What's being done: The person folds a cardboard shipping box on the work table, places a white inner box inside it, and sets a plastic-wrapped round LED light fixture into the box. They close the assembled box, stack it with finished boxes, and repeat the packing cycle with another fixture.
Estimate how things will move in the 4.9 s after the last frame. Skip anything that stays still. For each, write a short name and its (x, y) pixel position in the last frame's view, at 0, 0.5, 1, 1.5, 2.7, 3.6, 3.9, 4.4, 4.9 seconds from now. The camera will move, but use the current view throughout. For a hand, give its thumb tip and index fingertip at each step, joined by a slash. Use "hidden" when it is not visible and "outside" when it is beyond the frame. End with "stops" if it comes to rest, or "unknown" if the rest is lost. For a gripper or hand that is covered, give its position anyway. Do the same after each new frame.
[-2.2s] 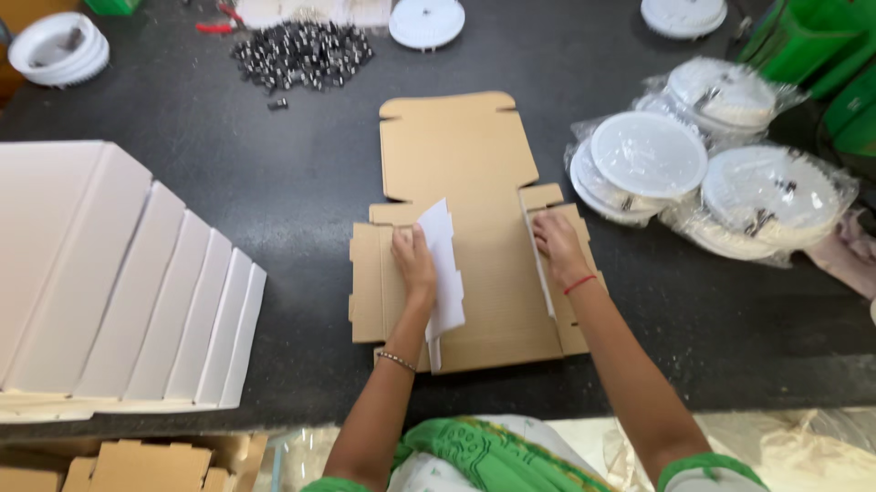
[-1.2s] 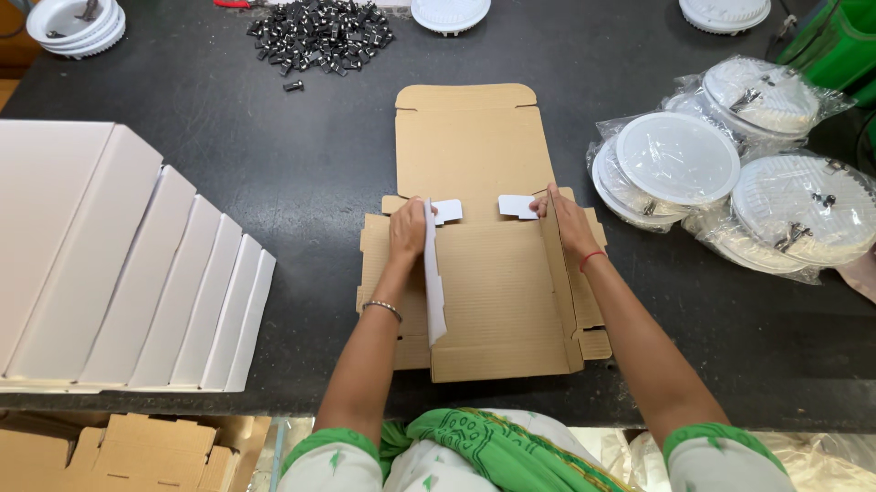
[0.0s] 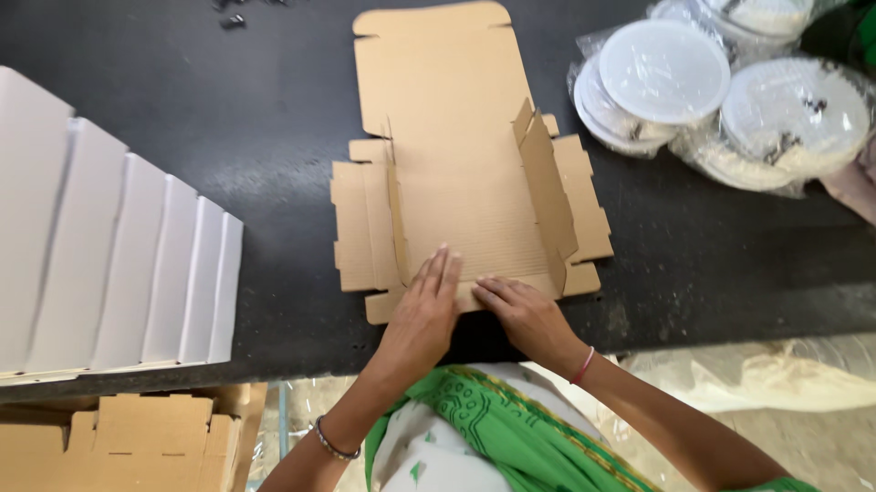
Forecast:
white and brown cardboard box: (465, 212) (475, 213) (474, 247) (477, 248) (462, 199) (474, 169) (473, 167) (435, 168) (440, 165)
left hand: (457, 298)/(455, 252) (375, 130)/(395, 136) (371, 193)/(404, 194) (364, 199)/(404, 196) (395, 191)/(353, 172) (474, 239)/(451, 204) (461, 235)/(437, 227) (363, 167)/(348, 130) (398, 238)/(409, 240)
right hand: (498, 310)/(480, 288) (527, 302)/(509, 297) (589, 220)/(590, 203) (573, 142)/(556, 154) (513, 275)/(491, 267) (491, 250)/(486, 237) (472, 237)/(483, 239) (517, 235)/(488, 210) (542, 230)/(516, 216)

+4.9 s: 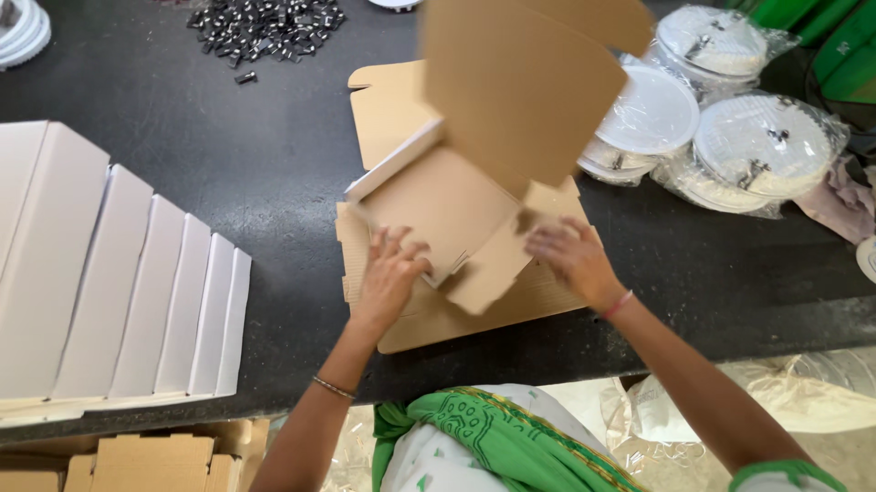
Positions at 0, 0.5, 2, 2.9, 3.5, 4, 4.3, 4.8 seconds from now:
white and brown cardboard box: (449, 198) (468, 192) (469, 193) (449, 217) (450, 217) (450, 215) (456, 220) (452, 234)
plastic-wrapped round white LED fixture: (646, 109) (646, 109) (646, 109) (621, 134) (454, 238) (454, 238) (454, 238) hidden
left hand: (412, 267)/(423, 268) (468, 271)/(457, 251) (491, 251)/(479, 251) (482, 289)/(481, 281) (352, 176)/(310, 148) (378, 118)/(353, 82) (373, 216)/(382, 178) (413, 314)/(402, 251)
right hand: (548, 255)/(523, 243) (553, 256)/(531, 231) (502, 250)/(507, 222) (694, 105)/(683, 118) (539, 162)/(541, 166) (509, 104)/(521, 83) (544, 193)/(521, 176) (528, 300)/(516, 240)

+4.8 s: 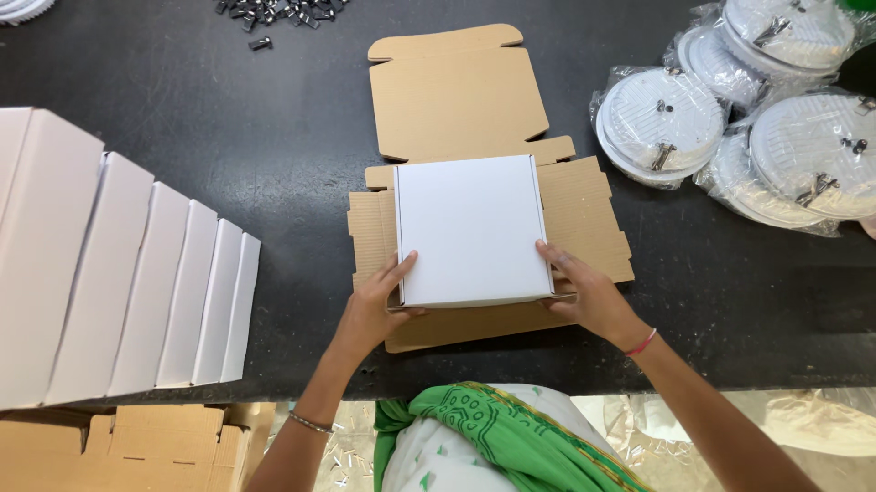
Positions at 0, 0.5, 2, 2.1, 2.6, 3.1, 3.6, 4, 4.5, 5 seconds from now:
white and brown cardboard box: (471, 230) (482, 155) (474, 145) (479, 148) (496, 194) (493, 231) (172, 169) outside outside outside
white and brown cardboard box: (486, 314) (486, 314) (486, 314) (486, 314) (486, 314) (486, 314) (486, 314) (486, 314) (486, 314) (467, 234)
left hand: (424, 314)/(416, 250) (407, 136)/(375, 111) (386, 118)/(380, 115) (386, 123)/(382, 120) (397, 224)/(398, 212) (356, 243)/(384, 235) (393, 323)/(387, 308) (97, 322)/outside (1, 338)/outside (355, 304)/(335, 285)
right hand: (547, 307)/(538, 244) (590, 111)/(610, 84) (562, 129)/(601, 116) (546, 139)/(575, 134) (603, 171)/(548, 191) (588, 215)/(564, 216) (328, 181)/(306, 158) (49, 239)/(54, 91) (212, 198)/(200, 175) (516, 326)/(512, 293)

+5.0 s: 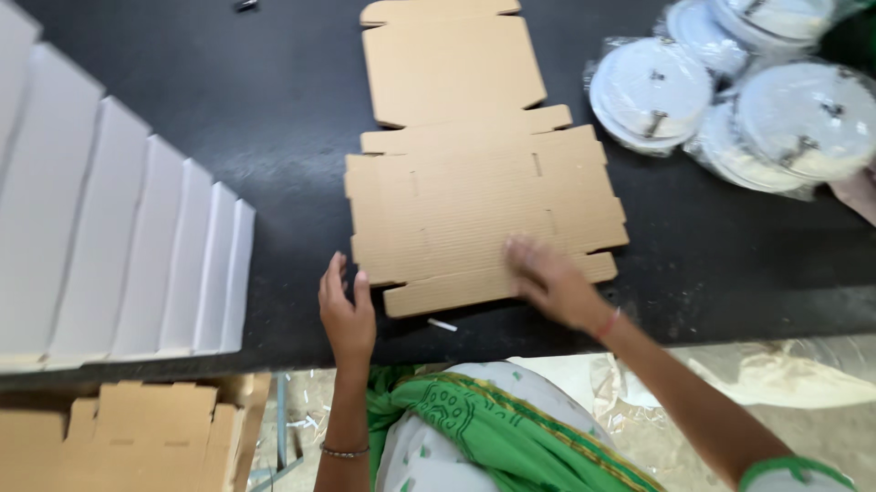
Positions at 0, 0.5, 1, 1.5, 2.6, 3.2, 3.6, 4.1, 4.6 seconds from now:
left hand: (360, 270)/(338, 251) (379, 271)/(345, 256) (381, 272)/(368, 244) (444, 262)/(432, 225) (432, 169)/(421, 145) (407, 111)/(421, 131) (336, 175)/(350, 166) (451, 311)/(449, 275) (413, 254)/(400, 219)
right hand: (519, 290)/(514, 258) (596, 220)/(624, 202) (615, 234)/(610, 219) (553, 248)/(564, 212) (518, 167)/(541, 130) (543, 108)/(533, 137) (631, 168)/(592, 177) (524, 319)/(526, 298) (516, 277)/(503, 270)

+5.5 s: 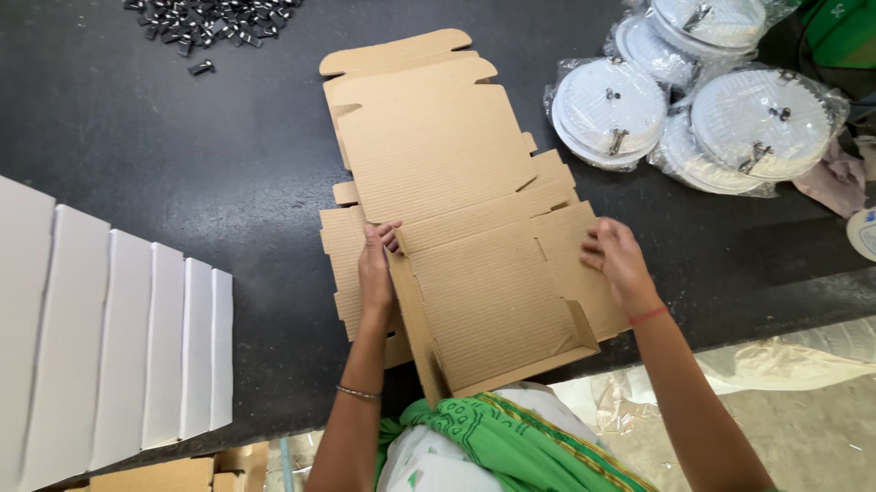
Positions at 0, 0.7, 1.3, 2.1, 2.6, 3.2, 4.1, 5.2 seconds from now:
white and brown cardboard box: (472, 273) (484, 272) (471, 223) (480, 210) (485, 208) (418, 228) (455, 203) (455, 195)
left hand: (364, 227)/(398, 222) (362, 240)/(411, 249) (409, 229)/(378, 208) (443, 279)/(426, 277) (460, 275)/(443, 261) (448, 306)/(425, 284) (486, 303)/(455, 276) (483, 261)/(465, 259)
right hand: (600, 220)/(592, 214) (567, 211)/(564, 213) (529, 286)/(516, 283) (490, 287)/(481, 268) (476, 282)/(489, 282) (548, 287)/(519, 269) (557, 267)/(526, 242) (498, 258)/(505, 239)

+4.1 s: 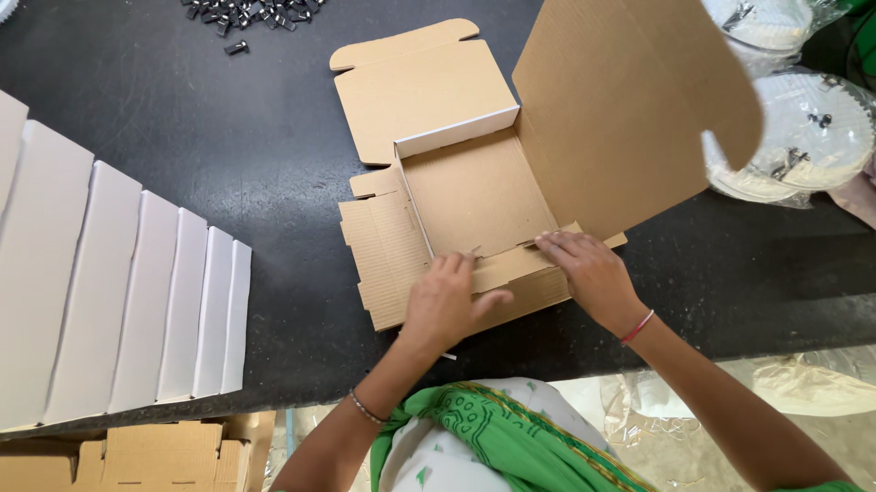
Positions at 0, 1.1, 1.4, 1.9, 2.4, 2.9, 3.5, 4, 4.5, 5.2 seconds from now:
white and brown cardboard box: (472, 191) (473, 185) (457, 205) (445, 202) (473, 218) (470, 206) (470, 204) (477, 236) (472, 223) (474, 137)
plastic-wrapped round white LED fixture: (644, 107) (644, 107) (644, 107) (643, 104) (633, 180) (477, 225) (473, 228) hidden hidden hidden
left hand: (496, 293)/(467, 264) (497, 253)/(478, 250) (524, 263)/(505, 238) (473, 276)/(494, 256) (475, 297)/(491, 281) (379, 249)/(372, 235) (376, 80)/(348, 73) (396, 242)/(397, 210) (434, 303)/(423, 252) (379, 91)/(367, 88)
right hand: (571, 263)/(541, 235) (512, 251)/(520, 232) (525, 230)/(528, 204) (625, 152)/(631, 126) (666, 171)/(662, 146) (480, 281)/(475, 247) (541, 73)/(556, 49) (568, 226)/(542, 209) (553, 279)/(544, 229) (585, 74)/(577, 60)

